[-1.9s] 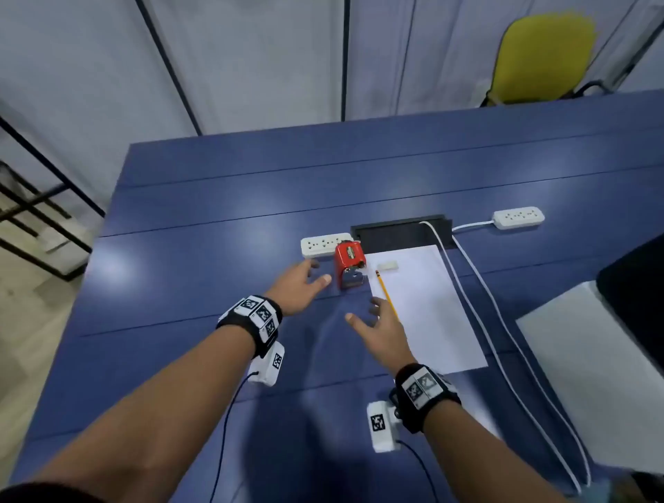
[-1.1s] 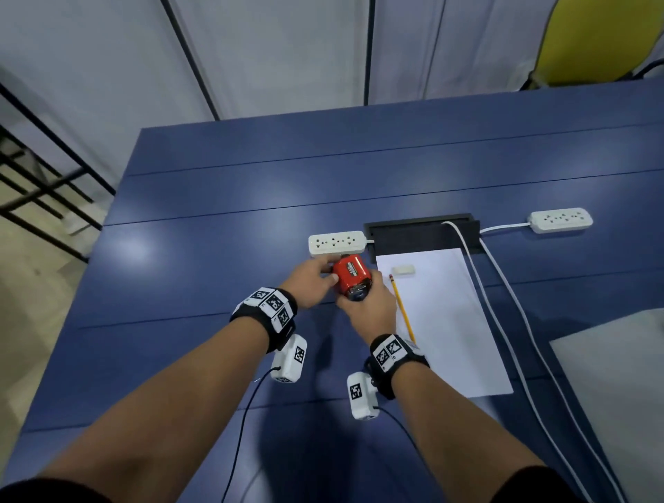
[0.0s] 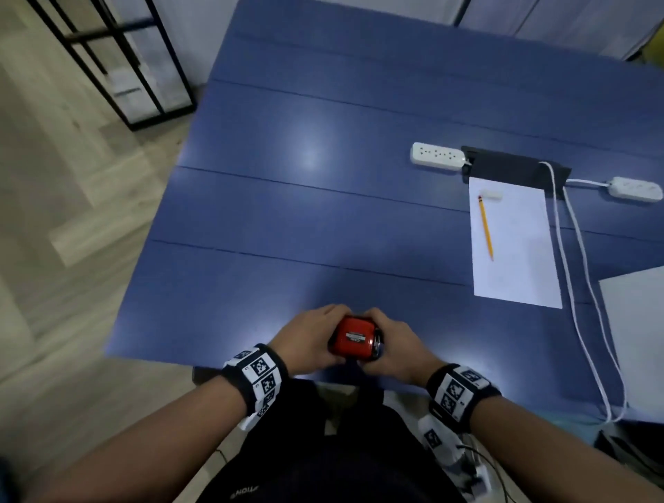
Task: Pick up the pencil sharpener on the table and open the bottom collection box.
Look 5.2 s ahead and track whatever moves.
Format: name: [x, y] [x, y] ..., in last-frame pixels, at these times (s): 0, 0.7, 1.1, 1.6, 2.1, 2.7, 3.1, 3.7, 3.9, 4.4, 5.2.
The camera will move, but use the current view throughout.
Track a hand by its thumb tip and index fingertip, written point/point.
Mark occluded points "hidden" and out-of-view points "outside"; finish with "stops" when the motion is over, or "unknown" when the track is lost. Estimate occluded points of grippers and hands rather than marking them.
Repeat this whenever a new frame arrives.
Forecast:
left hand: [344, 361]/[352, 320] [348, 363]/[344, 320] [343, 366]/[349, 318] [334, 356]/[324, 309] [336, 368]/[327, 336] [345, 359]/[341, 338] [349, 348]/[337, 339] [345, 353]/[361, 301] [332, 339]/[360, 298] [374, 327]/[371, 323] [382, 323]/[358, 335]
right hand: [360, 366]/[355, 322] [364, 367]/[362, 328] [361, 363]/[367, 335] [351, 386]/[368, 327] [348, 353]/[353, 311] [359, 346]/[353, 308] [359, 345]/[354, 305] [348, 349]/[361, 315] [359, 363]/[374, 329] [349, 366]/[377, 352] [350, 373]/[381, 343]

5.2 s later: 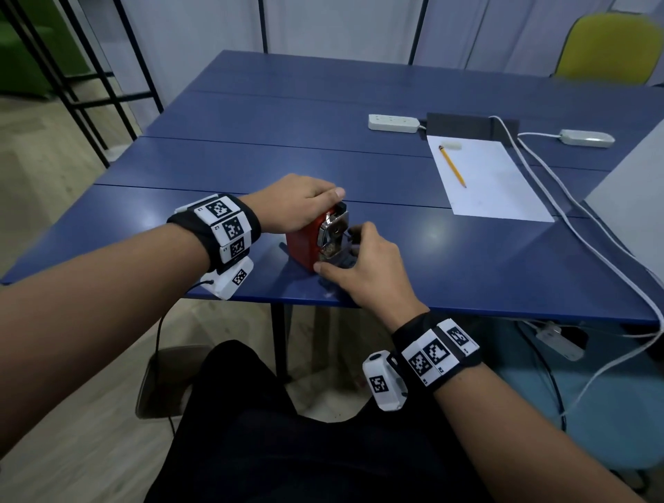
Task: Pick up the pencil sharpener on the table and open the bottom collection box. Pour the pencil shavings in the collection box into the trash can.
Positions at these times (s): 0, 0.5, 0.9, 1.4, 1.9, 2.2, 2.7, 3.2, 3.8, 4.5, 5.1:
red pencil sharpener: [317, 236] [317, 237] [318, 236] [320, 232] [323, 219] [321, 215] [320, 210] [317, 210] [317, 210] [317, 210] hidden
clear plastic collection box: [337, 255] [336, 254] [336, 254] [342, 256] [356, 263] [358, 264] [359, 266] [322, 269] [234, 303] [185, 341] [184, 363]
left hand: [342, 189]/[316, 212] [341, 189]/[315, 212] [343, 198]/[346, 202] [345, 219]/[341, 205] [345, 197]/[336, 190] [344, 187]/[332, 179] [326, 198]/[299, 181] [312, 300]/[308, 235] [228, 332]/[220, 278] [175, 375]/[172, 320] [126, 327]/[126, 317]
right hand: [313, 266]/[348, 237] [317, 264]/[349, 244] [310, 268]/[349, 235] [325, 263]/[354, 238] [345, 274]/[372, 246] [346, 279]/[375, 244] [350, 285]/[383, 249] [325, 287]/[337, 246] [248, 298]/[257, 274] [203, 328]/[204, 338] [192, 354]/[198, 361]

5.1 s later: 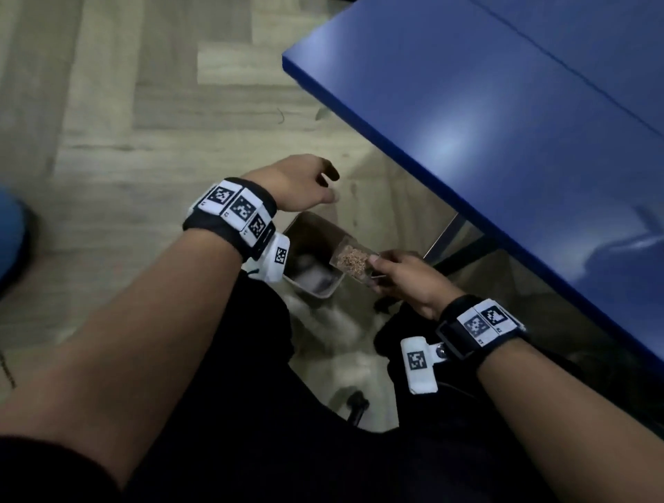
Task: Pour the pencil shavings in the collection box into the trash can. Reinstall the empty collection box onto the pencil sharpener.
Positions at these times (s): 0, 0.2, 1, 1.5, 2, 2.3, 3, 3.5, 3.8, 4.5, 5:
clear plastic collection box: [355, 260] [346, 266] [324, 254] [322, 252] [325, 248] [322, 248] [322, 253] [327, 243] [334, 236] [394, 294] [614, 407]
left hand: [341, 192]/[338, 176] [320, 190]/[318, 183] [281, 182]/[292, 183] [286, 182]/[294, 185] [288, 182]/[297, 182] [289, 183]/[297, 183] [289, 183]/[298, 183] [293, 184]/[302, 183] [299, 172]/[311, 167] [375, 316]/[409, 248] [574, 450]/[622, 370]
right hand: [369, 259]/[367, 266] [353, 261]/[356, 267] [326, 260]/[340, 250] [328, 261]/[334, 247] [329, 262]/[334, 245] [329, 262]/[333, 246] [329, 272]/[334, 258] [328, 256]/[337, 244] [340, 230]/[351, 229] [418, 278]/[401, 287] [608, 469]/[646, 365]

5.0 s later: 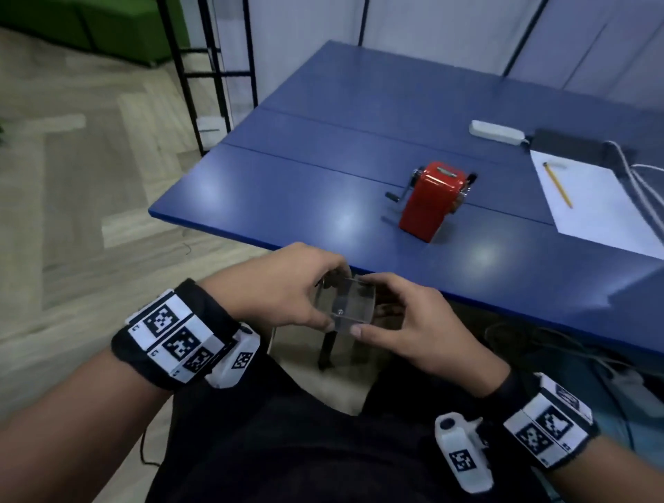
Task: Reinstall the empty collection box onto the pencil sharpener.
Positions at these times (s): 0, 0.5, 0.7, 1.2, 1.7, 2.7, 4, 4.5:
red pencil sharpener: [435, 200] [435, 200] [438, 201] [454, 229] [460, 222] [452, 229] [451, 216] [452, 218]
clear plastic collection box: [348, 301] [505, 284] [515, 275] [498, 269] [498, 268] [471, 256] [465, 248] [459, 254]
left hand: [336, 328]/[347, 284] [432, 212]/[473, 142] [424, 220]/[452, 182] [434, 244]/[466, 215] [484, 233]/[502, 186] [503, 201]/[479, 220] [466, 175]/[458, 187] [470, 173]/[455, 188]
right hand: [352, 328]/[358, 277] [511, 303]/[526, 267] [518, 293]/[535, 263] [495, 285]/[521, 266] [495, 288]/[520, 268] [456, 269]/[487, 255] [445, 252]/[474, 234] [465, 258]/[475, 243]

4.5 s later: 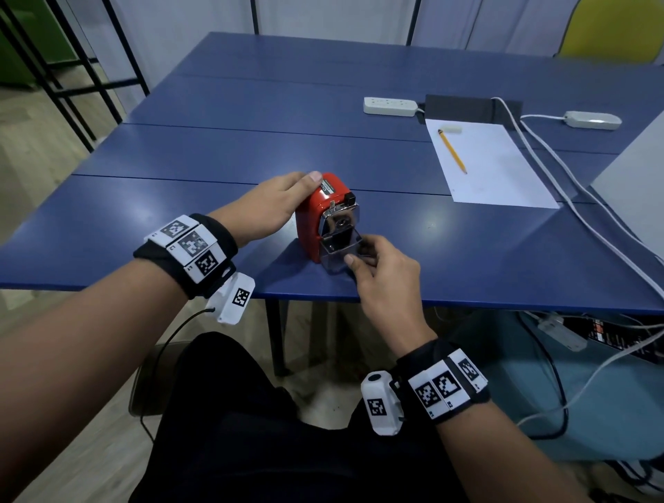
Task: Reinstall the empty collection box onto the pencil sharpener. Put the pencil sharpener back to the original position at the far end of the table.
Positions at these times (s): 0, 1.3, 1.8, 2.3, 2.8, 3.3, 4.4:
red pencil sharpener: [328, 218] [326, 217] [333, 215] [349, 210] [359, 206] [408, 160] [412, 106]
clear plastic collection box: [343, 254] [342, 242] [337, 242] [348, 237] [365, 232] [414, 179] hidden
left hand: [322, 169]/[327, 184] [319, 172]/[322, 181] [316, 182]/[316, 190] [333, 182]/[333, 189] [328, 196]/[334, 190] [347, 230]/[338, 198] [354, 254]/[334, 223]
right hand: [349, 257]/[359, 238] [341, 240]/[353, 228] [343, 252]/[357, 220] [316, 241]/[371, 199] [333, 229]/[382, 195] [390, 173]/[428, 150] [396, 115]/[428, 103]

